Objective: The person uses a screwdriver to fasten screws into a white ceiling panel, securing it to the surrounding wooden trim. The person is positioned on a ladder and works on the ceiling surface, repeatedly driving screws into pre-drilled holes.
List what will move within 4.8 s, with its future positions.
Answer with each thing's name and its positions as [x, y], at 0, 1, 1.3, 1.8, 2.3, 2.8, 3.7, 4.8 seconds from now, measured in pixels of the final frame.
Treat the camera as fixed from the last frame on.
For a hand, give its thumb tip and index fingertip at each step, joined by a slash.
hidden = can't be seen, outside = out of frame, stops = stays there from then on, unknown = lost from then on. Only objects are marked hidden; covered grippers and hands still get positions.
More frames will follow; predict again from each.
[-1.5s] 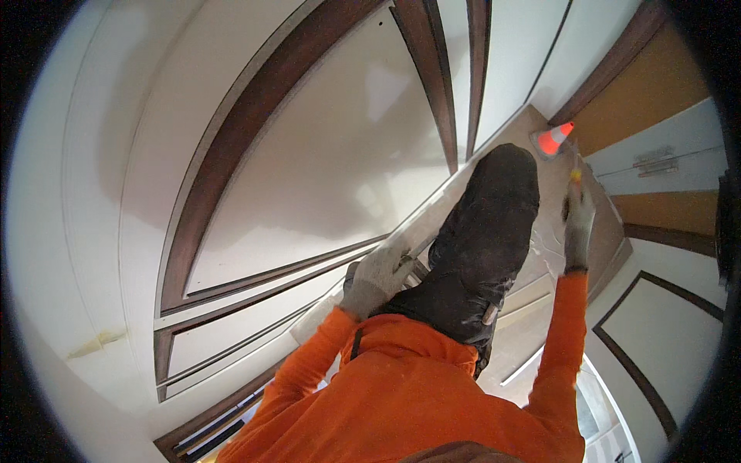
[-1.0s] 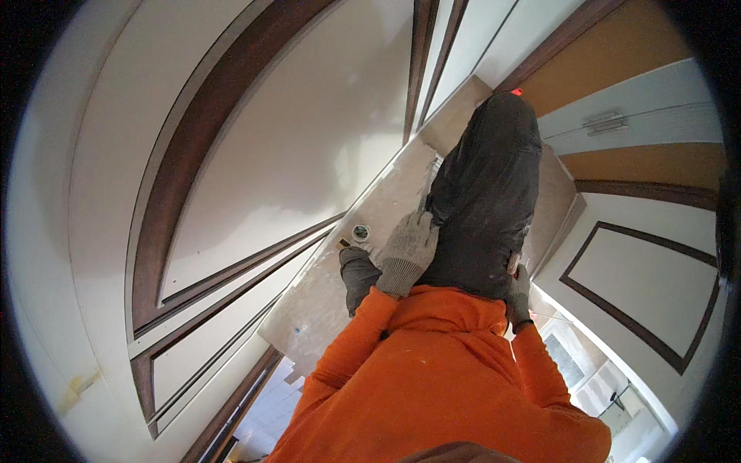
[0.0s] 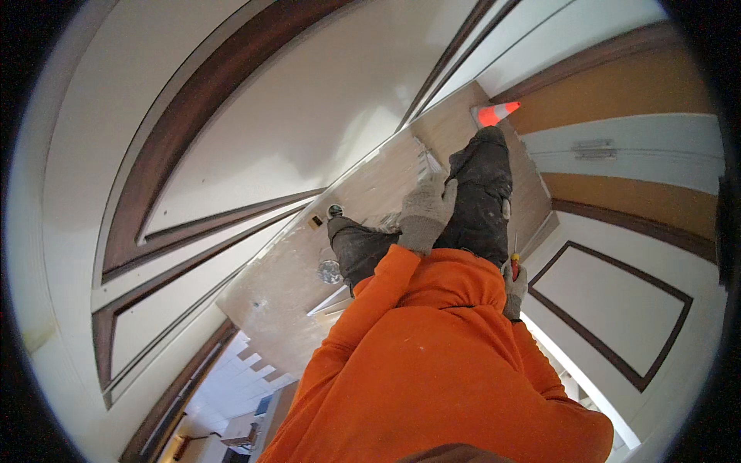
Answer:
red and yellow screwdriver: [514, 259] [480, 284] [486, 240] [491, 176] [395, 165] [395, 197] hidden [521, 153]
left hand: [454, 183]/[444, 180] [403, 200]/[391, 206] [399, 196]/[387, 203] [416, 206]/[396, 213] [394, 201]/[377, 220] [374, 192]/[366, 204] [371, 222]/[380, 232] [347, 260]/[331, 264]
right hand: [509, 265]/[515, 265] [474, 289]/[481, 286] [465, 292]/[466, 294] [492, 181]/[492, 180] [406, 174]/[394, 174] [401, 203]/[393, 203] [421, 202]/[407, 192] [520, 155]/[519, 158]

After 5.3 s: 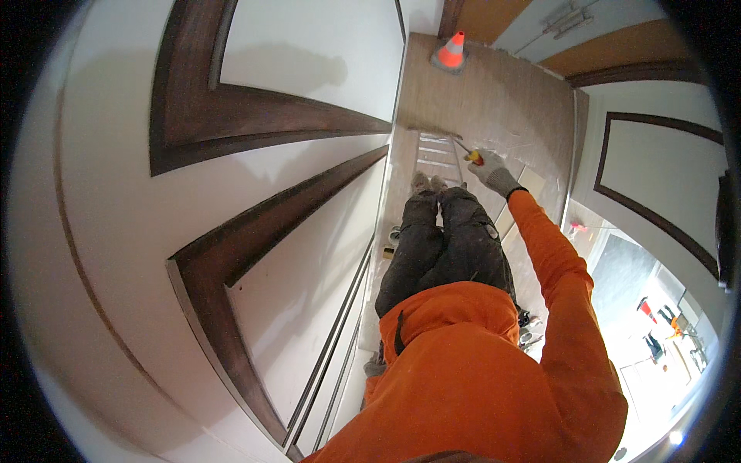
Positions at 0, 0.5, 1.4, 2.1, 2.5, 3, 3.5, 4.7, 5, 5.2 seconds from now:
red and yellow screwdriver: [474, 156] [487, 145] [406, 148] [364, 195] [329, 168] [343, 156] [435, 133] [303, 206] [259, 251] [263, 264]
left hand: [381, 358]/[378, 361] [377, 361]/[381, 359] [373, 387]/[380, 382] [380, 388]/[386, 382] [379, 396]/[384, 388] [381, 392]/[384, 388] [377, 386]/[376, 381] [380, 376]/[373, 378] [303, 298]/[295, 295] [276, 261]/[263, 252]
right hand: [467, 164]/[472, 158] [484, 154]/[484, 147] [406, 149]/[399, 149] [366, 201]/[355, 195] [331, 175]/[319, 166] [346, 161]/[341, 154] [435, 138]/[438, 133] [323, 192]/[302, 206] [284, 239]/[258, 243] [285, 252]/[261, 259]

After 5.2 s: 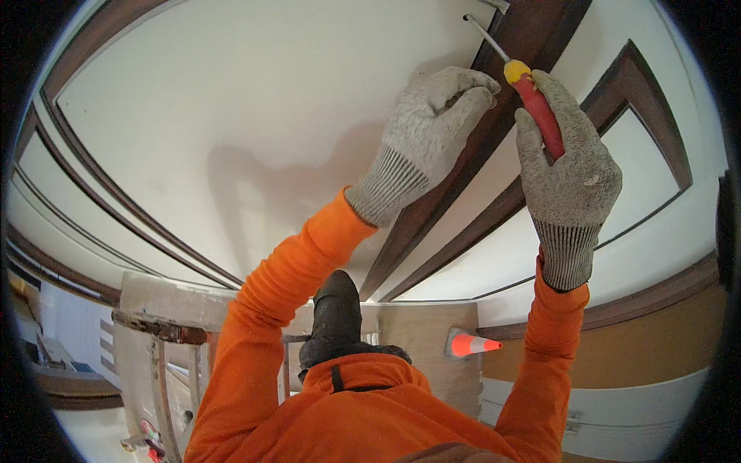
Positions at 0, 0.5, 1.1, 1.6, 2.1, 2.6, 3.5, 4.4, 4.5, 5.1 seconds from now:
red and yellow screwdriver: [518, 75] [517, 77] [504, 67] [518, 71] [507, 76] [514, 75] [523, 80] [551, 114] [551, 117] [537, 84]
left hand: [479, 99]/[485, 88] [494, 58]/[522, 60] [502, 82]/[517, 62] [479, 38]/[517, 51] [495, 56]/[513, 55] [462, 131]/[451, 114] [499, 76]/[537, 72] [533, 103]/[561, 120] [534, 105]/[560, 121] [514, 61]/[552, 84]
right hand: [522, 115]/[544, 77] [520, 121]/[542, 83] [516, 118]/[525, 66] [522, 110]/[539, 66] [534, 128]/[546, 82] [521, 121]/[539, 82] [556, 150]/[564, 90] [559, 175]/[573, 120] [554, 176]/[571, 123] [565, 149]/[567, 93]

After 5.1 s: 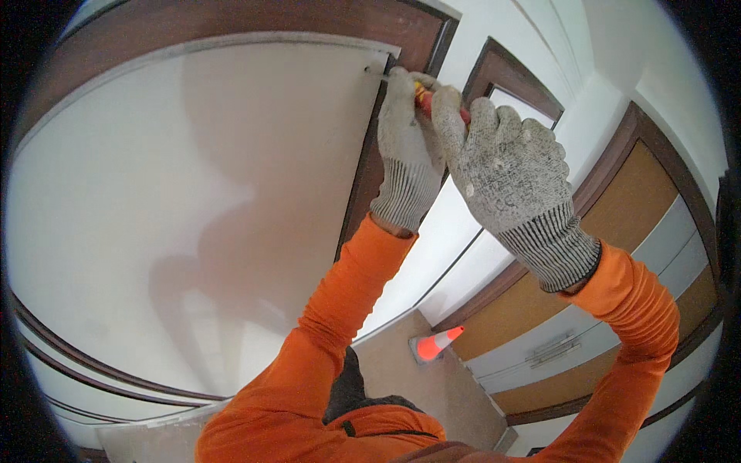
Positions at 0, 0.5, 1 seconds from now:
red and yellow screwdriver: [423, 96] [416, 104] [414, 130]
left hand: [394, 82]/[434, 90] [401, 100]/[420, 90] [408, 102]/[439, 112]
right hand: [466, 144]/[456, 94] [433, 134]/[434, 103] [450, 154]/[448, 110]

